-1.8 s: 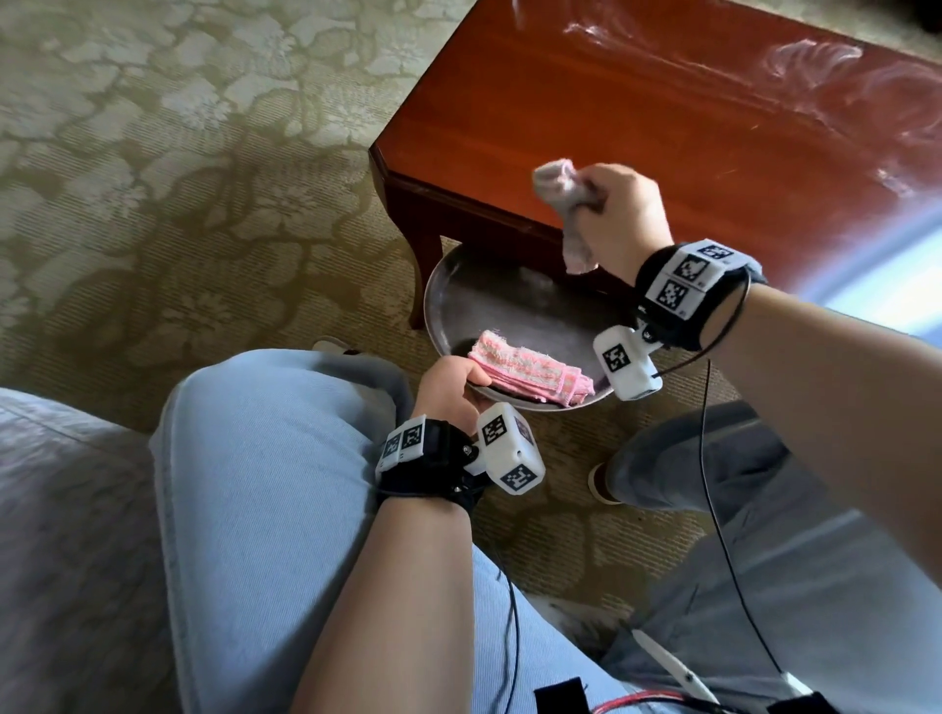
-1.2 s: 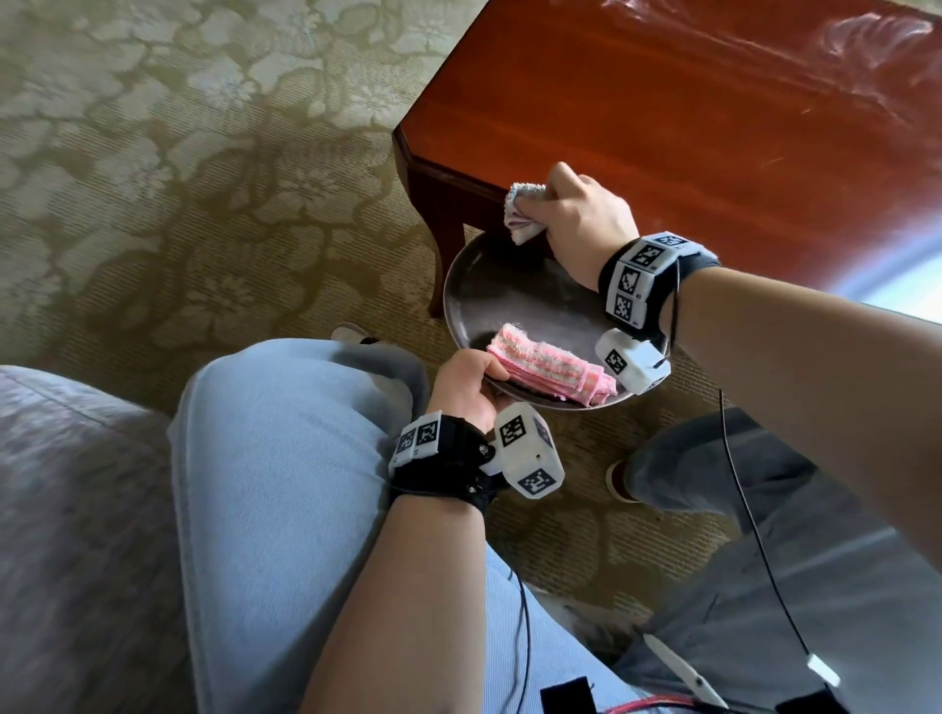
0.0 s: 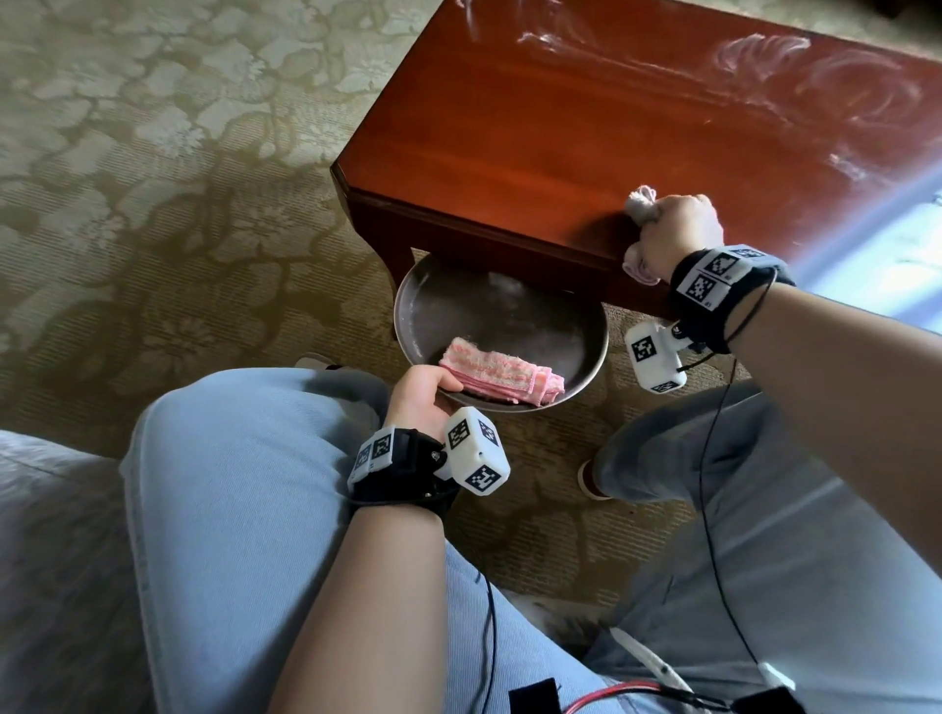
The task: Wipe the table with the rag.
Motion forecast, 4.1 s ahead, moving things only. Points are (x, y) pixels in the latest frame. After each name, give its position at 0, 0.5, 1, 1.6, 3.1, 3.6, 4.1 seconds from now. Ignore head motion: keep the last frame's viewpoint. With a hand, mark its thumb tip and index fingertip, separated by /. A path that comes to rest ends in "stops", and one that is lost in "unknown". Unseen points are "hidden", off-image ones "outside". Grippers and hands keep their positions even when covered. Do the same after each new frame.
rolled grey-pink rag: (642, 225) (502, 232) (602, 174) (472, 213) (530, 234) (548, 281) (599, 223)
round dark metal tray: (500, 324) (492, 324) (499, 321) (498, 320) (499, 342) (505, 392) (529, 340)
folded pink striped cloth: (502, 374) (498, 371) (499, 370) (497, 366) (507, 389) (507, 447) (519, 407)
left hand: (463, 392)/(469, 387) (458, 390)/(467, 381) (454, 390)/(458, 375) (458, 382)/(459, 369) (457, 401)/(460, 401) (444, 447)/(449, 449) (461, 435)/(445, 415)
right hand: (652, 235)/(645, 222) (522, 262)/(494, 231) (618, 207)/(605, 176) (490, 224)/(486, 224) (566, 238)/(526, 221) (585, 302)/(551, 290) (632, 216)/(588, 215)

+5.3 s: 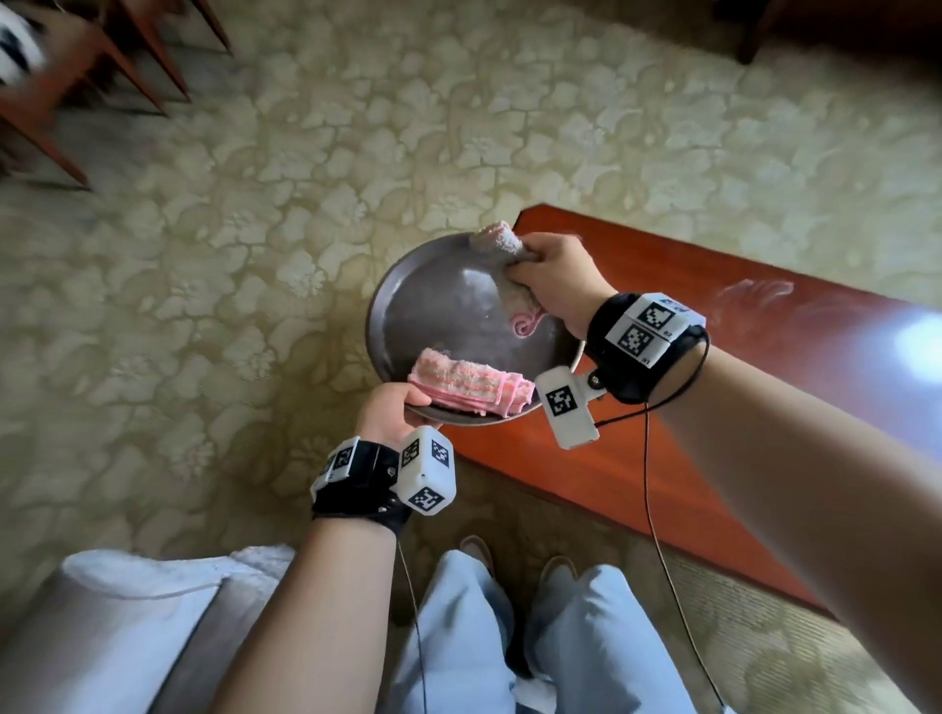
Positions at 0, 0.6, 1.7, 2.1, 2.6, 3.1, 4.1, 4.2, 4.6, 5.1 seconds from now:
rolled grey-pink rag: (509, 278) (398, 86) outside outside outside (719, 165) (645, 315) (652, 322) (693, 336) (713, 345)
round dark metal tray: (474, 327) (364, 187) (388, 7) outside outside (699, 110) (708, 184) (713, 186) (724, 184) (722, 196)
folded pink striped cloth: (471, 386) (366, 262) (361, 48) outside (598, 10) (643, 117) (667, 202) (670, 207) (687, 208) (685, 217)
left hand: (430, 405)/(426, 392) (311, 290)/(314, 276) (317, 37)/(342, 33) outside outside/(596, 8) (629, 74)/(639, 113) (643, 187)/(664, 196) (646, 192)/(666, 200) (662, 197)/(681, 200) (662, 205)/(682, 209)
right hand: (517, 276)/(513, 275) (402, 75)/(393, 78) outside outside outside (723, 156)/(736, 159) (645, 313)/(651, 315) (651, 322)/(657, 323) (691, 341)/(699, 341) (707, 358)/(717, 352)

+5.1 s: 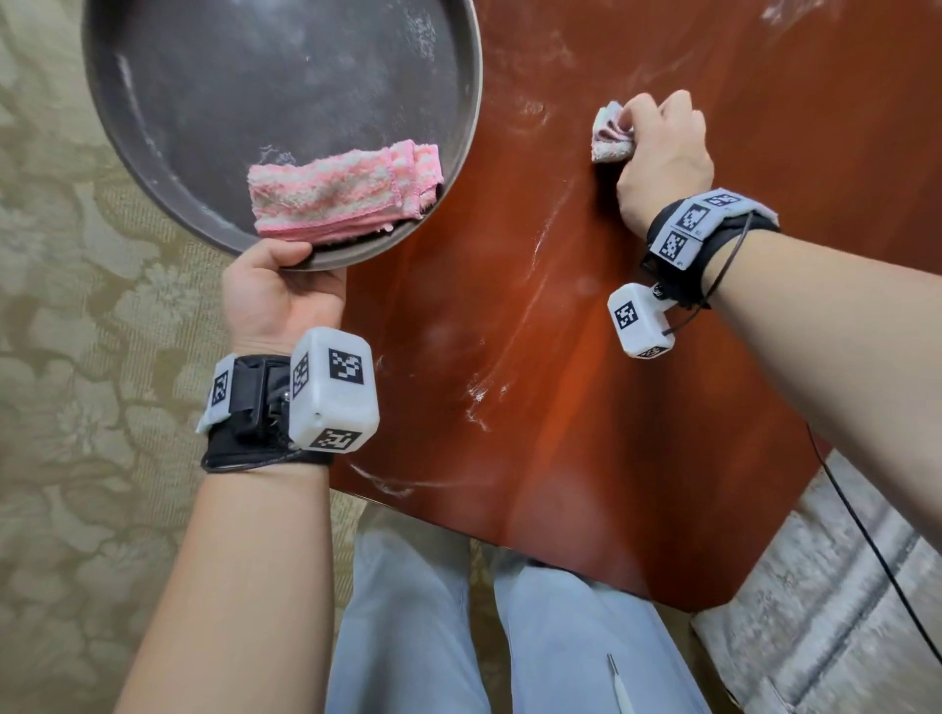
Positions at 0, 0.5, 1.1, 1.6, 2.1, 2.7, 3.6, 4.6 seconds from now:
rolled grey-pink rag: (612, 140) (556, 169) (478, 321) (526, 258) (558, 139) (502, 200) (442, 342) (677, 250)
round dark metal tray: (281, 81) (277, 102) (231, 161) (285, 128) (253, 103) (209, 135) (142, 238) (394, 119)
folded pink striped cloth: (344, 193) (334, 210) (294, 266) (341, 239) (324, 207) (286, 229) (227, 322) (425, 228)
left hand: (317, 256)/(312, 195) (303, 272)/(301, 213) (259, 333)/(262, 258) (312, 314)/(312, 239) (304, 277)/(291, 210) (266, 299)/(256, 242) (206, 391)/(203, 327) (391, 291)/(391, 221)
right hand: (651, 162)/(630, 133) (572, 184)/(568, 167) (501, 333)/(484, 314) (539, 272)/(527, 257) (588, 148)/(558, 137) (525, 212)/(499, 197) (466, 347)/(439, 331) (689, 275)/(680, 238)

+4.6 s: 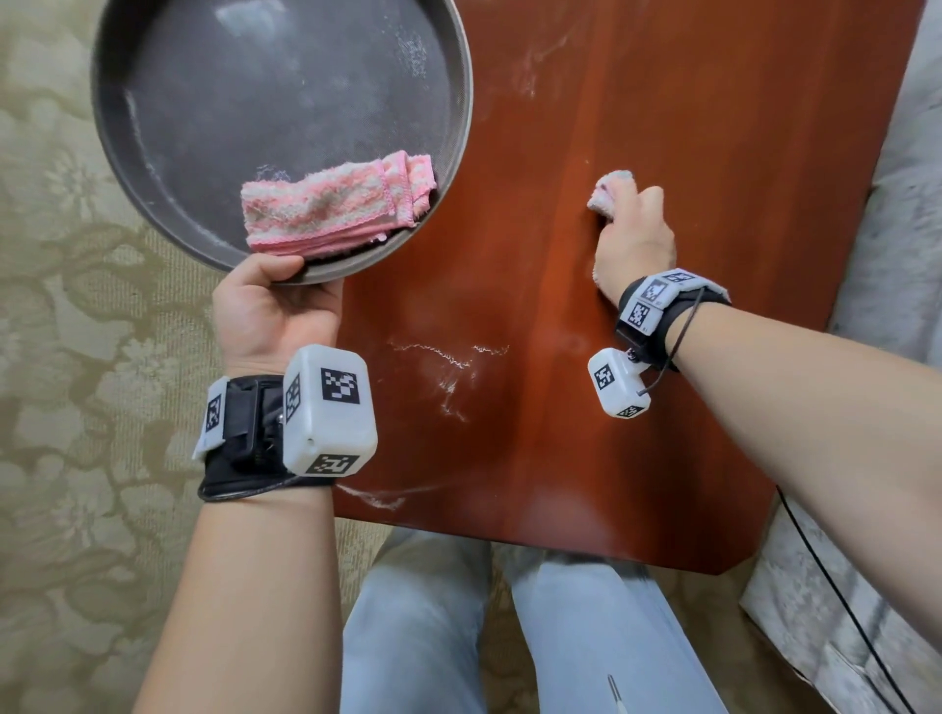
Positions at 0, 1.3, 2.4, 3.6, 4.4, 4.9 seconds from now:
rolled grey-pink rag: (606, 205) (593, 156) (599, 216) (513, 228) (387, 360) (523, 367)
round dark metal tray: (281, 103) (290, 74) (280, 94) (127, 218) (59, 283) (236, 289)
folded pink striped cloth: (339, 206) (347, 179) (339, 200) (213, 300) (160, 360) (299, 380)
left hand: (315, 269)/(308, 208) (324, 238)/(314, 181) (317, 263)/(310, 203) (194, 365)/(190, 310) (141, 423)/(135, 375) (265, 449)/(269, 374)
right hand: (623, 225)/(607, 194) (618, 188)/(593, 155) (623, 244)/(602, 202) (532, 249)/(514, 206) (419, 383)/(385, 354) (549, 379)/(526, 335)

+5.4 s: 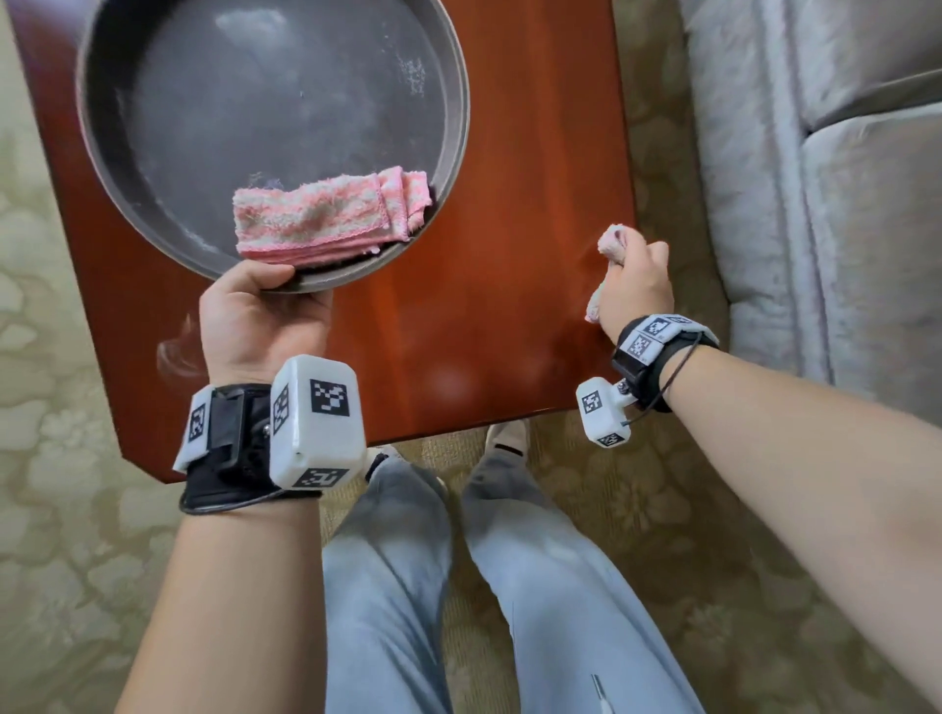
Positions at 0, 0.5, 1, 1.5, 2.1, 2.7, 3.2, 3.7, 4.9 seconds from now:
rolled grey-pink rag: (609, 265) (429, 261) (465, 220) (457, 211) (303, 237) (357, 140) (266, 261) (481, 281) (451, 314)
round dark metal tray: (274, 109) (159, 155) (102, 149) (57, 145) outside outside outside (42, 139) (117, 145)
folded pink striped cloth: (331, 216) (230, 253) (181, 245) (142, 240) (34, 259) (38, 200) (8, 229) (130, 241) (189, 253)
left hand: (301, 278)/(292, 213) (199, 309)/(200, 248) (154, 303)/(155, 243) (104, 297)/(118, 238) (5, 324)/(4, 266) (20, 259)/(14, 203) outside (93, 306)/(105, 243) (144, 314)/(161, 247)
right hand: (627, 263)/(612, 238) (446, 282)/(437, 244) (484, 231)/(460, 203) (467, 222)/(461, 198) (327, 248)/(295, 233) (371, 150)/(358, 138) (300, 266)/(259, 255) (495, 274)/(479, 256) (463, 310)/(470, 275)

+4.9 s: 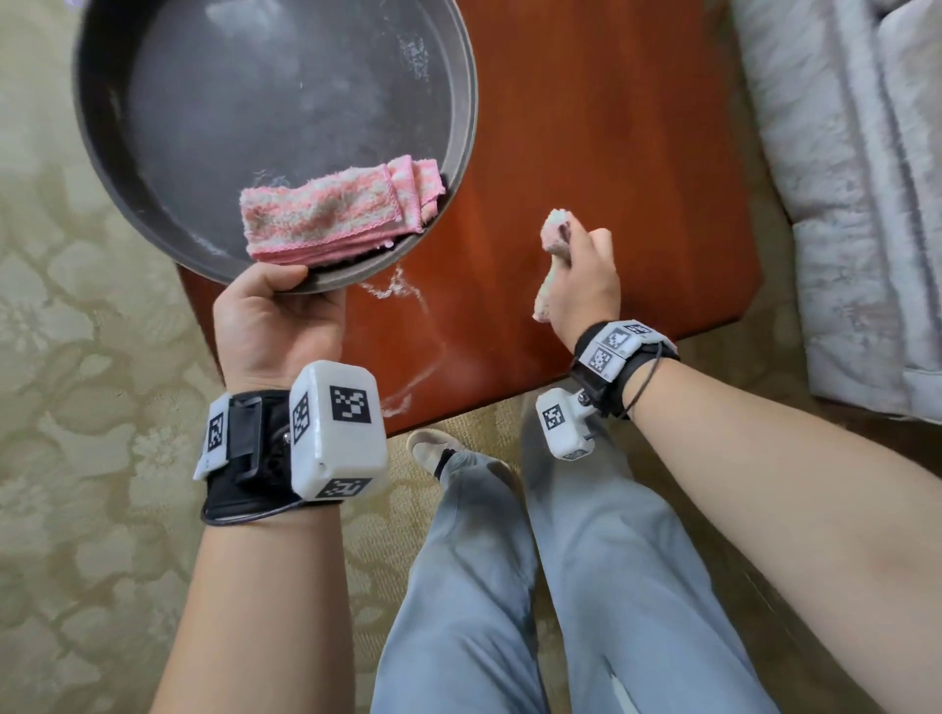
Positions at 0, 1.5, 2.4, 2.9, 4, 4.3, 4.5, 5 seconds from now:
rolled grey-pink rag: (555, 258) (534, 254) (555, 261) (417, 306) (425, 324) (468, 247) (405, 257) (400, 223)
round dark metal tray: (275, 103) (336, 108) (272, 210) (149, 294) (75, 356) (102, 327) (89, 323) (40, 305)
folded pink striped cloth: (341, 212) (393, 217) (347, 294) (242, 363) (184, 413) (208, 384) (200, 376) (168, 349)
left hand: (316, 277)/(307, 214) (366, 282)/(360, 218) (325, 357)/(316, 298) (226, 423)/(217, 370) (173, 476)/(159, 421) (200, 445)/(185, 398) (191, 442)/(175, 394) (180, 415)/(154, 372)
right hand: (570, 250)/(570, 214) (554, 274)/(543, 237) (576, 284)/(570, 229) (450, 315)/(415, 287) (435, 321)/(420, 290) (488, 259)/(471, 223) (431, 278)/(411, 243) (424, 219)/(383, 197)

